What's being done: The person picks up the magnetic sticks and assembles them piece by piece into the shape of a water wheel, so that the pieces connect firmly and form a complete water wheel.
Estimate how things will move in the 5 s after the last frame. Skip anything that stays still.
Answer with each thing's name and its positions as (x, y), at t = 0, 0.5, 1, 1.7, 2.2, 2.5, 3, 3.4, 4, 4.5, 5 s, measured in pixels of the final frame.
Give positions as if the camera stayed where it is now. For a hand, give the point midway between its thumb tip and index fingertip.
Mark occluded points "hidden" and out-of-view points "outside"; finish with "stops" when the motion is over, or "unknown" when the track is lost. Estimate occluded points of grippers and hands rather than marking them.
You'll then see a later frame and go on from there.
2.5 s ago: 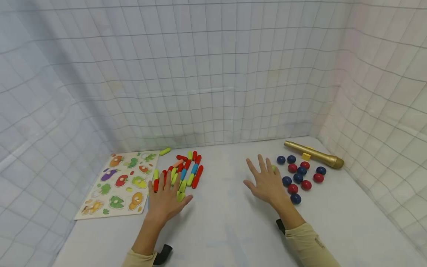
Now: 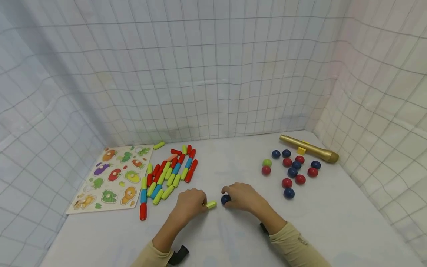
lime green magnetic stick: (210, 205) (214, 205) (218, 210) (226, 210) (225, 210) (226, 212) (223, 214) (226, 214) (231, 213) (232, 212) (237, 210)
lime green magnetic stick: (167, 193) (167, 193) (170, 191) (173, 189) (177, 191) (197, 196) (212, 202) (215, 204) (214, 209) (215, 210) (219, 212)
lime green magnetic stick: (176, 180) (176, 180) (176, 180) (176, 180) (176, 180) (176, 180) (176, 180) (176, 180) (181, 184) (183, 185) (203, 194)

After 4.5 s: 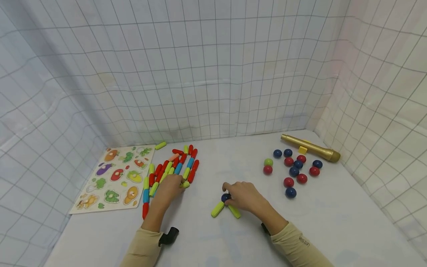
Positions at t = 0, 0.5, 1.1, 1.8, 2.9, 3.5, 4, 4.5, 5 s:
lime green magnetic stick: (234, 211) (239, 210) hidden hidden hidden hidden hidden hidden (228, 184)
lime green magnetic stick: (218, 209) (221, 211) (222, 213) (228, 214) (235, 212) hidden hidden hidden hidden
lime green magnetic stick: (185, 185) (205, 193) (213, 200) (213, 206) (217, 211) (224, 213) (222, 212) (221, 212) (225, 215)
red magnetic stick: (191, 177) (191, 177) (191, 177) (191, 177) (196, 183) (197, 186) (198, 189) (217, 201) (216, 208)
red magnetic stick: (195, 165) (195, 165) (195, 165) (195, 165) (198, 173) stops
left hand: (180, 187) (198, 195) (206, 201) (198, 193) (191, 187) (183, 184) (191, 190) (208, 203) (198, 187)

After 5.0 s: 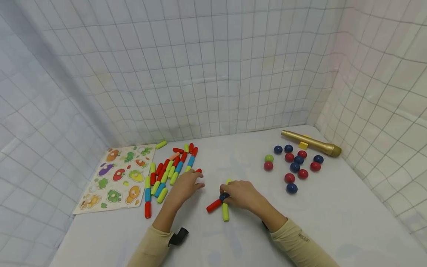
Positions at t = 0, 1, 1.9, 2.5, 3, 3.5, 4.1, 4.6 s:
lime green magnetic stick: (229, 182) (223, 184) (223, 183) (219, 185) (216, 187) (215, 188) stops
lime green magnetic stick: (225, 212) (229, 210) (230, 210) (232, 207) (234, 206) stops
red magnetic stick: (213, 206) (216, 209) (217, 209) (220, 210) (222, 210) (225, 210) stops
red magnetic stick: (198, 171) (198, 183) (211, 195) (215, 199) (212, 205) (215, 206) stops
lime green magnetic stick: (188, 169) (188, 169) (188, 169) (188, 169) hidden hidden hidden (208, 194)
left hand: (198, 185) (191, 186) (207, 198) (210, 202) (193, 176) (186, 167) (177, 170) (199, 193)

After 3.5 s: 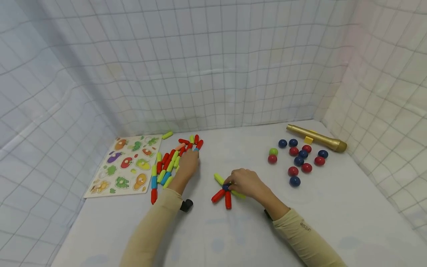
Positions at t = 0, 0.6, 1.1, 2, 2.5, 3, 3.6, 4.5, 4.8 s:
lime green magnetic stick: hidden hidden hidden (233, 177) (236, 179) (236, 180) (236, 181) (219, 174) (220, 174)
lime green magnetic stick: (238, 195) (238, 195) (238, 194) (238, 192) (238, 195) (236, 195) (234, 197) (236, 183) (236, 183)
red magnetic stick: (228, 200) (228, 200) (230, 200) (228, 201) (226, 200) (223, 200) (222, 200) (237, 194) (237, 195)
red magnetic stick: (218, 196) (218, 197) (220, 197) (217, 201) hidden hidden hidden (229, 200) (228, 200)
lime green magnetic stick: hidden hidden (211, 184) hidden hidden hidden hidden (219, 199) (218, 200)
dark blue magnetic ball: (295, 181) (295, 181) (295, 181) (295, 181) (291, 183) (249, 173) (244, 175) (217, 169) (217, 169)
red magnetic ball: (293, 171) (293, 171) (293, 171) (293, 171) (293, 171) (293, 171) (293, 171) (281, 174) (262, 173)
left hand: (191, 159) (183, 161) (203, 183) (223, 187) stops

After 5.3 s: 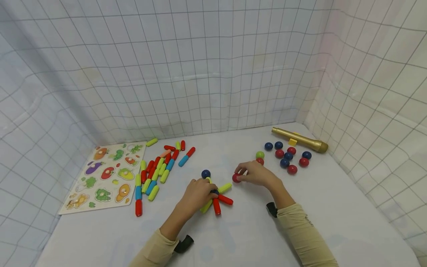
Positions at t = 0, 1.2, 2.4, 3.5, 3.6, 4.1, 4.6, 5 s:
lime green magnetic stick: hidden hidden (206, 206) (206, 205) (207, 206) (208, 207) (216, 206) (219, 204)
lime green magnetic stick: (208, 179) (210, 180) hidden hidden hidden hidden hidden (202, 206)
lime green magnetic stick: (225, 188) (224, 186) (208, 178) (209, 178) (208, 178) (206, 178) hidden hidden
red magnetic stick: (225, 200) (226, 201) (222, 186) (223, 186) (222, 185) (220, 183) (212, 180) (209, 179)
red magnetic stick: (217, 207) (217, 208) (223, 196) (224, 197) (224, 197) (224, 195) (222, 188) (220, 185)
lime green magnetic stick: (206, 206) (207, 206) (217, 204) (217, 204) (218, 204) (219, 203) (223, 197) (224, 194)
dark blue magnetic ball: (206, 174) (207, 174) (185, 187) (186, 186) (185, 188) (184, 189) (192, 212) (193, 215)
red magnetic ball: (237, 178) (232, 178) (207, 171) (208, 172) (207, 172) (205, 172) (190, 180) (186, 185)
red magnetic ball: (260, 161) (260, 161) (258, 162) (231, 179) (229, 177) (226, 175) (213, 172) (207, 172)
right hand: (229, 178) (232, 171) (250, 163) (223, 177) (222, 176) (219, 172) (245, 157) (251, 161)

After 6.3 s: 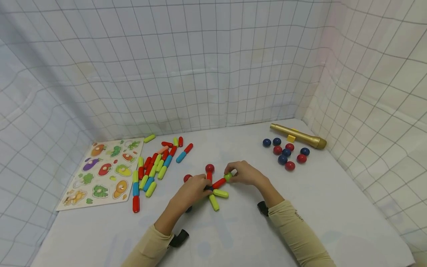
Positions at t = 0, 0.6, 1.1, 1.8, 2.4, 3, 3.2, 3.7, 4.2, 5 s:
lime green magnetic stick: (214, 202) (215, 203) (220, 196) (221, 193) (222, 193) (222, 194) (222, 194) (221, 187) (220, 185) (218, 185)
lime green magnetic stick: hidden (198, 202) (204, 203) (208, 203) (208, 203) (209, 203) (209, 203) (216, 201) stops
red magnetic stick: (219, 183) (218, 183) (213, 178) (210, 177) (210, 177) (212, 178) (212, 178) hidden hidden hidden
lime green magnetic stick: (221, 194) (221, 193) (220, 186) (219, 183) (220, 183) (220, 183) (221, 182) (214, 179) (211, 178) (210, 178)
dark blue magnetic ball: (189, 209) (188, 210) (199, 216) (208, 217) (207, 218) (208, 218) (207, 218) (224, 212) (228, 209) (228, 209)
red magnetic ball: (187, 178) (185, 180) hidden hidden hidden hidden hidden (194, 214) (198, 217) (198, 217)
red magnetic ball: (209, 168) (207, 169) (196, 171) (190, 175) (191, 175) (192, 174) (192, 175) hidden hidden hidden
lime green magnetic ball: (228, 177) (227, 176) (217, 169) (210, 168) (211, 168) (212, 168) (213, 168) (198, 172) (193, 174) (192, 174)
red magnetic ball: (290, 166) hidden hidden (245, 168) (230, 175) (230, 176) (230, 176) (217, 170) (212, 170) (211, 169)
dark blue magnetic ball: (282, 159) (282, 159) (282, 159) (282, 159) (282, 159) (282, 159) (281, 159) (280, 158) (269, 162) (226, 180)
right hand: (220, 178) (260, 159) (281, 163) (237, 169) (223, 176) (230, 167) (253, 155) (271, 158) (261, 167) (217, 183)

